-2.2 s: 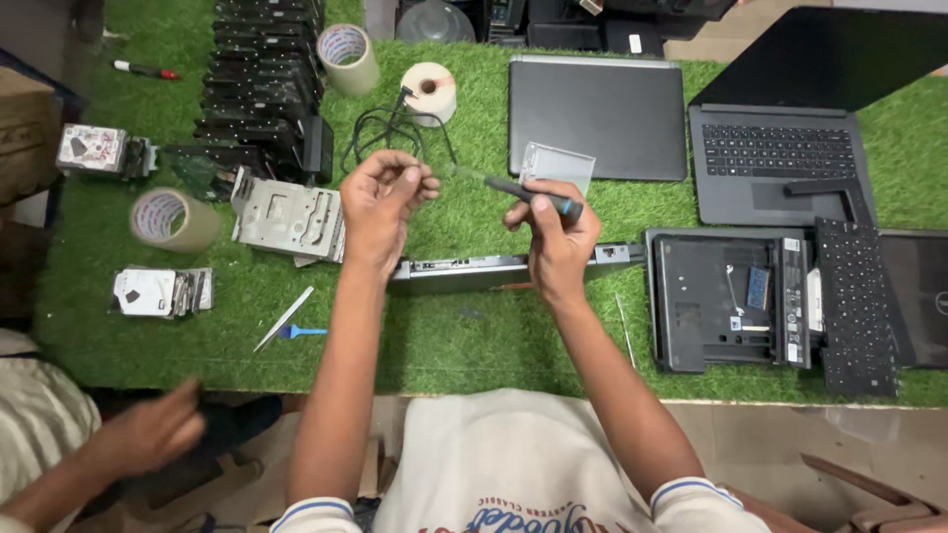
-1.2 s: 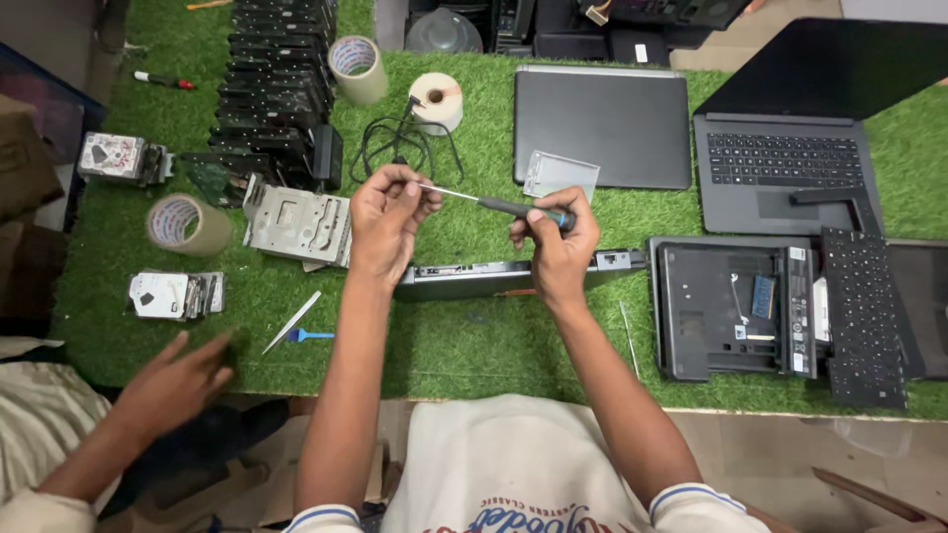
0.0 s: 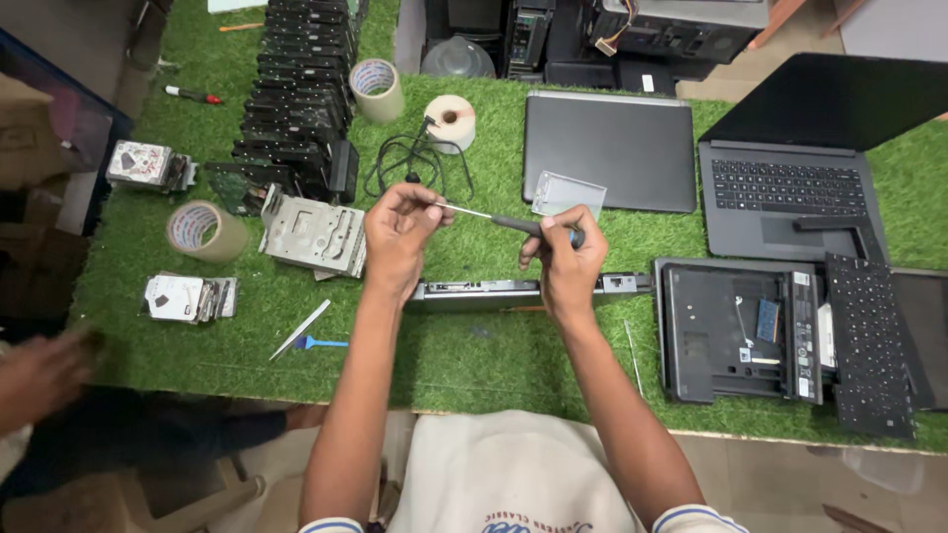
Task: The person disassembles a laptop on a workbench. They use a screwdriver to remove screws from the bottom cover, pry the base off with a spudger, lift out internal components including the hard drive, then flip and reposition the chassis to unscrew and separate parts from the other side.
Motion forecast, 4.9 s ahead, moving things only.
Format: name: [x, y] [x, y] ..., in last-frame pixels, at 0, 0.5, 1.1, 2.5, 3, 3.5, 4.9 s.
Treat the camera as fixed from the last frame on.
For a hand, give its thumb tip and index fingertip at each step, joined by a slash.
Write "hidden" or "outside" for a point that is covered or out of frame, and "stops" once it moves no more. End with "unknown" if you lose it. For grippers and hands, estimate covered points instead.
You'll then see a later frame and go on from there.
black screwdriver with blue cap: [515, 224] [513, 220] [446, 252] hidden hidden hidden hidden
black Dell laptop without keyboard: [518, 293] [518, 293] [496, 296] [491, 301] [493, 296] stops
left hand: [437, 210]/[431, 199] [394, 253]/[391, 228] [414, 294]/[403, 276] [409, 289]/[394, 266] [413, 287]/[398, 272] [410, 284]/[396, 261] [408, 278]/[394, 261]
right hand: [548, 217]/[551, 228] [549, 216]/[553, 226] [447, 242]/[467, 235] [365, 288]/[339, 250] [355, 276]/[342, 230] [365, 268]/[348, 233] [360, 290]/[315, 237]

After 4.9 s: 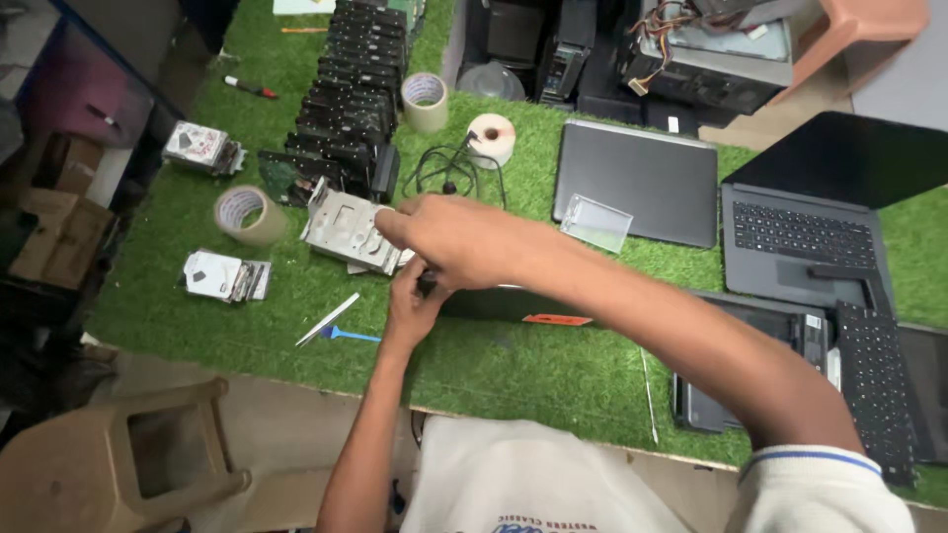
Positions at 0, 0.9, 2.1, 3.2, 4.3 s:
black screwdriver with blue cap: hidden hidden hidden [726, 383] [705, 332]
black Dell laptop without keyboard: [526, 305] [510, 307] [570, 304] [530, 327] [541, 317]
left hand: [453, 283]/[442, 265] [449, 287]/[437, 271] [445, 277]/[435, 265] [436, 316]/[426, 298] [454, 329]/[422, 292]
right hand: [428, 285]/[398, 231] [406, 274]/[387, 235] [437, 267]/[435, 233] [715, 384]/[725, 386] [622, 343]/[669, 325]

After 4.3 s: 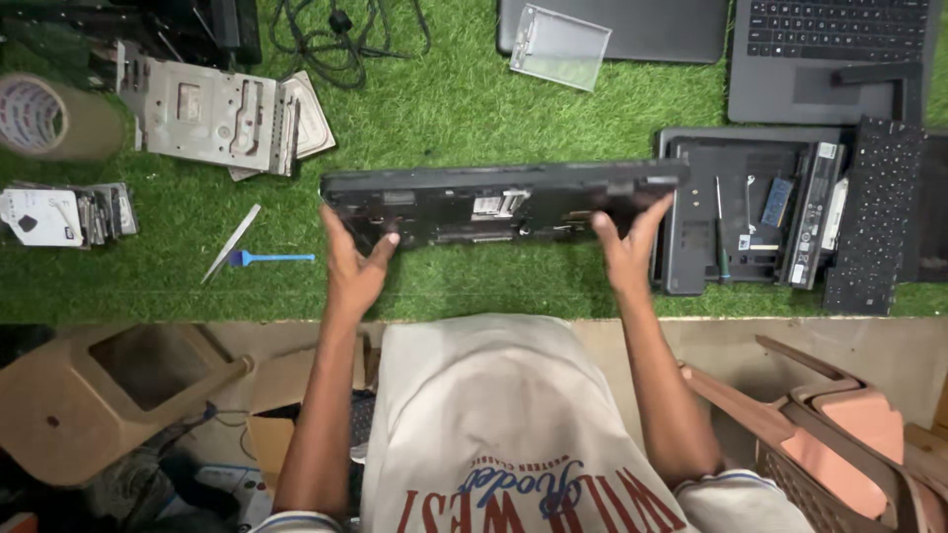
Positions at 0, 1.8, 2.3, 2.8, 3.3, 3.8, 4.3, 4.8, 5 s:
black Dell laptop without keyboard: [501, 203] [469, 226] [462, 215] [458, 224] [455, 230] [453, 241] stops
left hand: [394, 235]/[340, 196] [398, 335]/[321, 281] [396, 314]/[315, 263] [395, 323]/[315, 269] [393, 319]/[315, 267] [394, 316]/[329, 278] [398, 319]/[332, 291] [397, 323]/[336, 296] [399, 336]/[338, 307]

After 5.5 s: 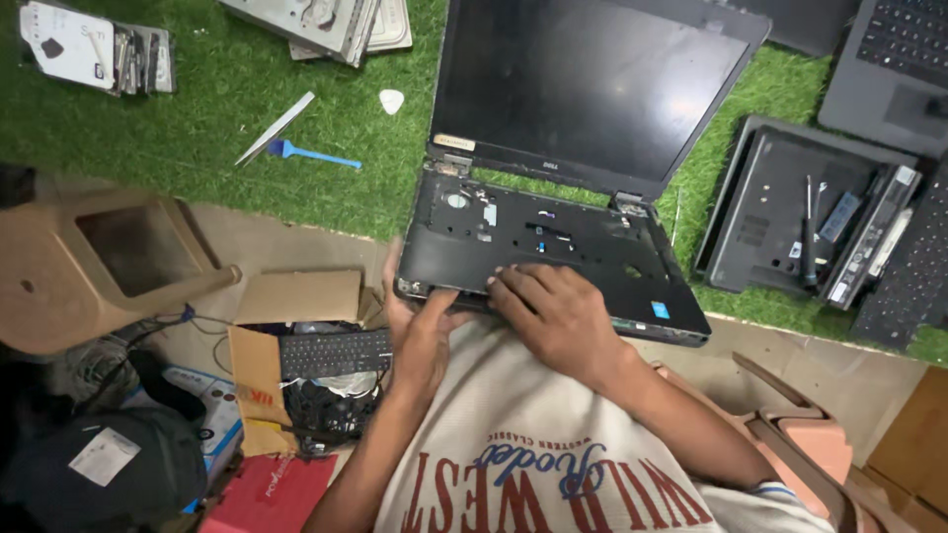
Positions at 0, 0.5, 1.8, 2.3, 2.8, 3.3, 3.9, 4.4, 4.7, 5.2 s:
black Dell laptop without keyboard: [545, 181] [541, 197] [730, 83] [765, 62] [768, 71] [768, 73] [732, 81] [732, 80] [730, 80] [661, 105]
double-ended metal spudger: [677, 216] [677, 216] [677, 216] [677, 216] [675, 234] [786, 224] [887, 272] [832, 176] [844, 164] [930, 142]
left hand: [451, 288]/[401, 239] [444, 311]/[385, 241] [557, 278]/[615, 210] [553, 267]/[605, 213] [550, 270]/[603, 212] [542, 258]/[601, 227] [517, 210]/[557, 163] [492, 192]/[545, 127] [503, 196]/[548, 143] [494, 205]/[538, 152]
right hand: [504, 310]/[494, 280] [498, 329]/[492, 304] [536, 262]/[580, 233] [666, 238]/[677, 236] [666, 242]/[675, 241] [759, 237]/[785, 213] [871, 269]/[808, 219] [804, 154]/[780, 131] [797, 128]/[777, 117] outside

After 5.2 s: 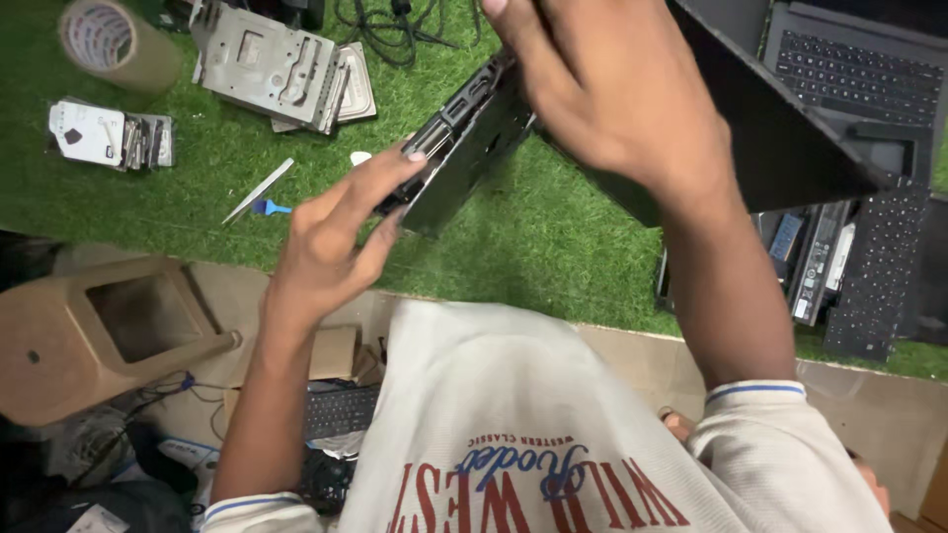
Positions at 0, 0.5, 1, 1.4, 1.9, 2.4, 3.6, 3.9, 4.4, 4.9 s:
black Dell laptop without keyboard: [518, 118] [559, 92] [576, 100] [572, 96] [556, 107] [536, 115] [560, 91] [559, 91] [538, 111] [544, 118]
double-ended metal spudger: [675, 96] [695, 26] [731, 75] [706, 95] [645, 145] [522, 15] [627, 96] [612, 100] [510, 0] outside
left hand: [400, 216]/[414, 161] [409, 220]/[425, 167] [414, 232]/[433, 178] [408, 232]/[434, 178] [406, 233]/[431, 183] [406, 231]/[432, 183] [411, 228]/[445, 183] [412, 228]/[445, 184] [407, 226]/[442, 183] [411, 238]/[445, 191]
right hand: [507, 4]/[525, 17] [666, 58]/[653, 73] [669, 79]/[651, 106] [678, 92]/[683, 81] [615, 132]/[633, 133] [532, 38]/[545, 43] [639, 122]/[645, 111] [631, 124]/[639, 113] [544, 18]/[555, 47] outside/[569, 14]

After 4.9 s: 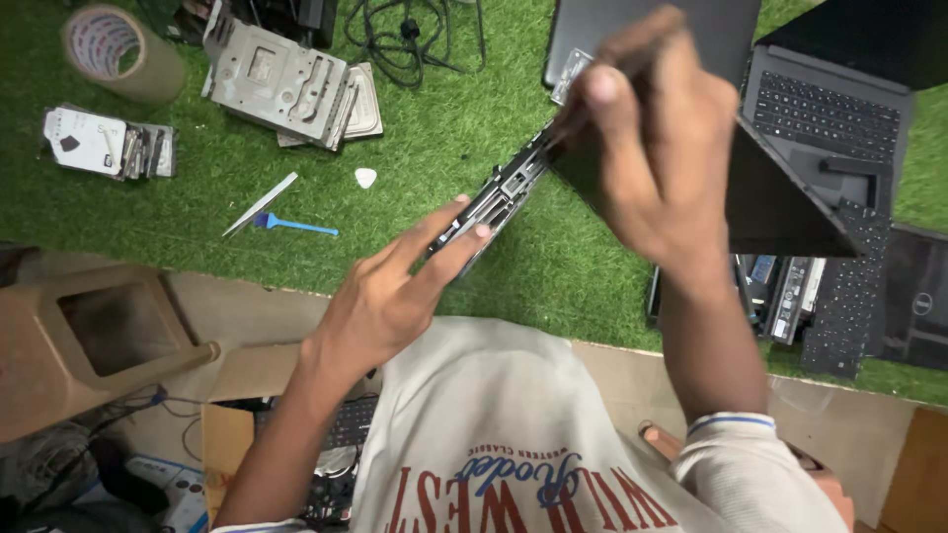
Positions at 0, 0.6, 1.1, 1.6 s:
black Dell laptop without keyboard: [570, 160] [583, 144] [523, 181] [544, 174]
double-ended metal spudger: [610, 77] [661, 181] [557, 85] [589, 109]
left hand: [436, 265]/[478, 224] [432, 272]/[479, 232] [437, 265]/[461, 215] [433, 287]/[479, 202]
right hand: [611, 62]/[612, 80] [613, 169]/[613, 166] [521, 89]/[537, 113] [558, 102]/[562, 126]

